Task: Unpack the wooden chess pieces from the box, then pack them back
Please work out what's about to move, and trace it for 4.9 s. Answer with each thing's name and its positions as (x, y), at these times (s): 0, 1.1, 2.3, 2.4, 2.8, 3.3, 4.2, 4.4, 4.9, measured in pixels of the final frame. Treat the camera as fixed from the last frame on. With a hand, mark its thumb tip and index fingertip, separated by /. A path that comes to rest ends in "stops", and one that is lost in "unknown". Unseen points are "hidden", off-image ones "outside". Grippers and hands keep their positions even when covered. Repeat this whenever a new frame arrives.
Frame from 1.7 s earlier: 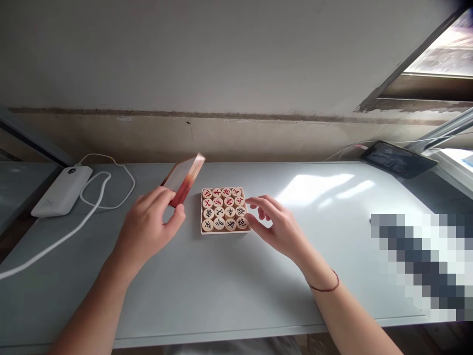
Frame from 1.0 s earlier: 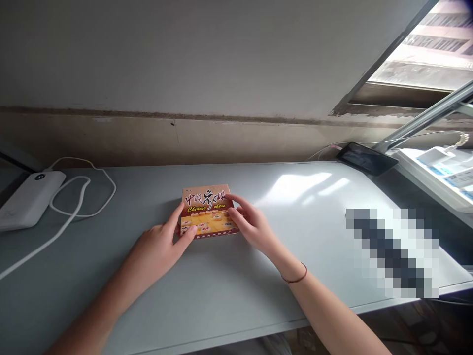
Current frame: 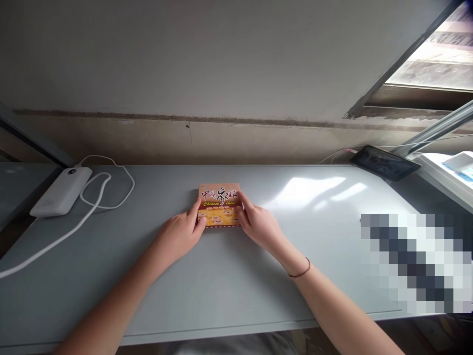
printed chess box lid: (220, 204) (219, 202) (219, 202) (219, 202) (221, 200) (221, 196) (165, 212) (156, 213) (156, 213)
left hand: (202, 217)/(201, 201) (188, 192)/(186, 199) (188, 193)/(185, 202) (188, 193)/(185, 202) (214, 204)/(213, 196) (224, 213)/(221, 184) (188, 208)/(193, 205) (188, 200)/(191, 189) (195, 193)/(191, 197)
right hand: (239, 209)/(236, 195) (246, 190)/(250, 199) (246, 192)/(252, 200) (246, 191)/(252, 200) (243, 186)/(244, 203) (241, 188)/(232, 180) (239, 201)/(231, 190) (236, 201)/(228, 190) (232, 207)/(224, 194)

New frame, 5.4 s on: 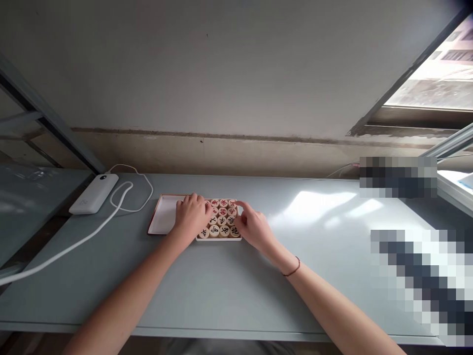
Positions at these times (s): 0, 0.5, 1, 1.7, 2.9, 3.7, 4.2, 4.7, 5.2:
round wooden chess piece: hidden hidden (209, 201) (252, 198) hidden (256, 191) stops
round wooden chess piece: hidden hidden (209, 196) (224, 206) (250, 199) (257, 189) stops
left hand: (207, 204)/(203, 207) (208, 205)/(207, 208) (212, 203)/(213, 203) (226, 211)/(230, 200) (216, 206)/(220, 206) (208, 204)/(210, 205) (208, 206)/(209, 208) (208, 206)/(208, 208) (212, 204)/(211, 212)
right hand: (241, 218)/(233, 205) (241, 219)/(235, 208) (238, 215)/(234, 205) (245, 201)/(247, 193) (247, 201)/(245, 198) (256, 193)/(255, 190) (255, 192)/(254, 190) (256, 191)/(254, 190) (238, 200)/(236, 199)

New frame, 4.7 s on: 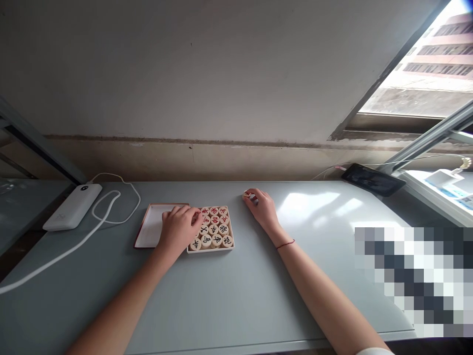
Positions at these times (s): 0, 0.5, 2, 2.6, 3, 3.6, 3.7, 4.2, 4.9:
round wooden chess piece: hidden hidden (214, 215) (258, 195) stops
round wooden chess piece: hidden hidden hidden hidden hidden hidden hidden (224, 212) (264, 196)
left hand: (198, 215)/(199, 216) (203, 212)/(201, 220) (218, 216)/(212, 214) (208, 212)/(210, 208) (203, 209)/(204, 208) (209, 211)/(207, 222) (213, 211)/(210, 221) (220, 209)/(217, 209) (218, 205)/(214, 204)
right hand: (246, 197)/(245, 195) (228, 208)/(227, 206) (218, 227)/(209, 221) (258, 199)/(256, 197) (256, 199)/(255, 195) (233, 205)/(231, 206) (228, 209)/(227, 211) (228, 216)/(223, 205) (265, 198)/(263, 192)

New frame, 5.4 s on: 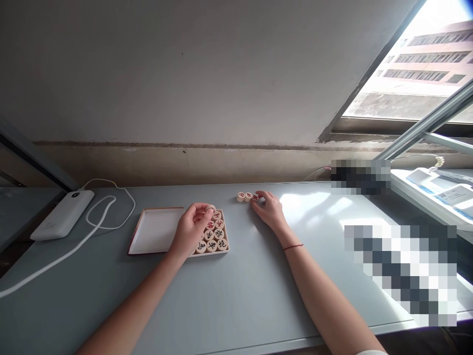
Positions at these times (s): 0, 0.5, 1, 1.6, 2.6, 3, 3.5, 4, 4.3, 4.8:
round wooden chess piece: (211, 208) (215, 212) (258, 191) (257, 194) stops
round wooden chess piece: hidden hidden hidden hidden (219, 214) (232, 206) (267, 199) (264, 199) stops
round wooden chess piece: hidden hidden hidden hidden (216, 209) (217, 207) (206, 202) (247, 197) (264, 196) (264, 196)
left hand: (214, 209)/(212, 209) (220, 217)/(215, 211) (212, 211)/(211, 205) (209, 210)/(210, 206) (221, 212)/(219, 212) (219, 207)/(216, 206) (211, 209)/(207, 198) (221, 221)/(220, 207) (217, 220)/(220, 209) (209, 215)/(212, 207)
right hand: (254, 201)/(254, 195) (222, 225)/(216, 214) (259, 195)/(258, 191) (258, 201)/(255, 196) (227, 218)/(223, 209) (236, 208)/(231, 203) (259, 196)/(258, 197) (246, 199)/(247, 196) (265, 196)/(262, 195) (263, 200)/(263, 192)

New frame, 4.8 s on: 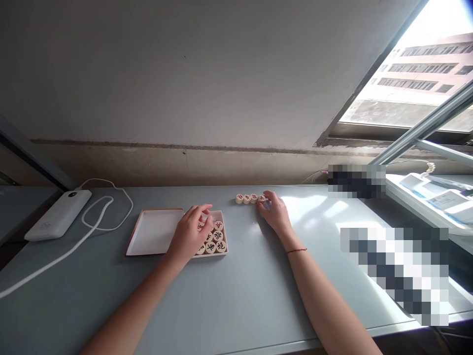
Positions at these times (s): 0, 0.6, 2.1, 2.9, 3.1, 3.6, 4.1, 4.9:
round wooden chess piece: hidden hidden (207, 215) (241, 205) stops
round wooden chess piece: hidden hidden hidden hidden hidden hidden (198, 229) (203, 211)
left hand: (209, 216)/(212, 209) (193, 221)/(194, 228) (210, 214)/(207, 213) (216, 225)/(215, 211) (208, 220)/(211, 209) (197, 216)/(200, 218) (199, 230)/(199, 230) (207, 216)/(207, 209)
right hand: (261, 202)/(261, 194) (224, 219)/(218, 220) (229, 218)/(224, 209) (239, 211)/(235, 203) (242, 214)/(239, 210) (241, 209)/(240, 205) (226, 223)/(217, 223) (255, 208)/(256, 210)

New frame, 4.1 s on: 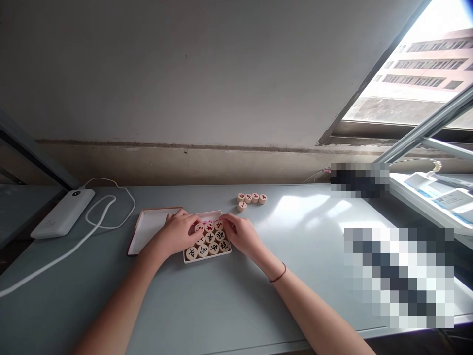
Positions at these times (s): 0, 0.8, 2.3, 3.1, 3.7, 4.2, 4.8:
round wooden chess piece: (199, 228) (204, 210) (251, 204) stops
round wooden chess piece: hidden hidden hidden (219, 222) (258, 209) stops
round wooden chess piece: (209, 226) (209, 226) (209, 226) (216, 218) (207, 212) (229, 215) (259, 206)
left hand: (200, 229)/(200, 229) (208, 215)/(208, 208) (204, 219)/(210, 218) (218, 220)/(218, 221) (211, 216)/(211, 206) (219, 227)/(224, 215) (212, 224)/(216, 219)
right hand: (227, 221)/(218, 222) (256, 207)/(257, 209) (251, 207)/(250, 204) (223, 222)/(218, 222) (264, 206)/(264, 208) (230, 220)/(228, 215) (259, 211)/(257, 205)

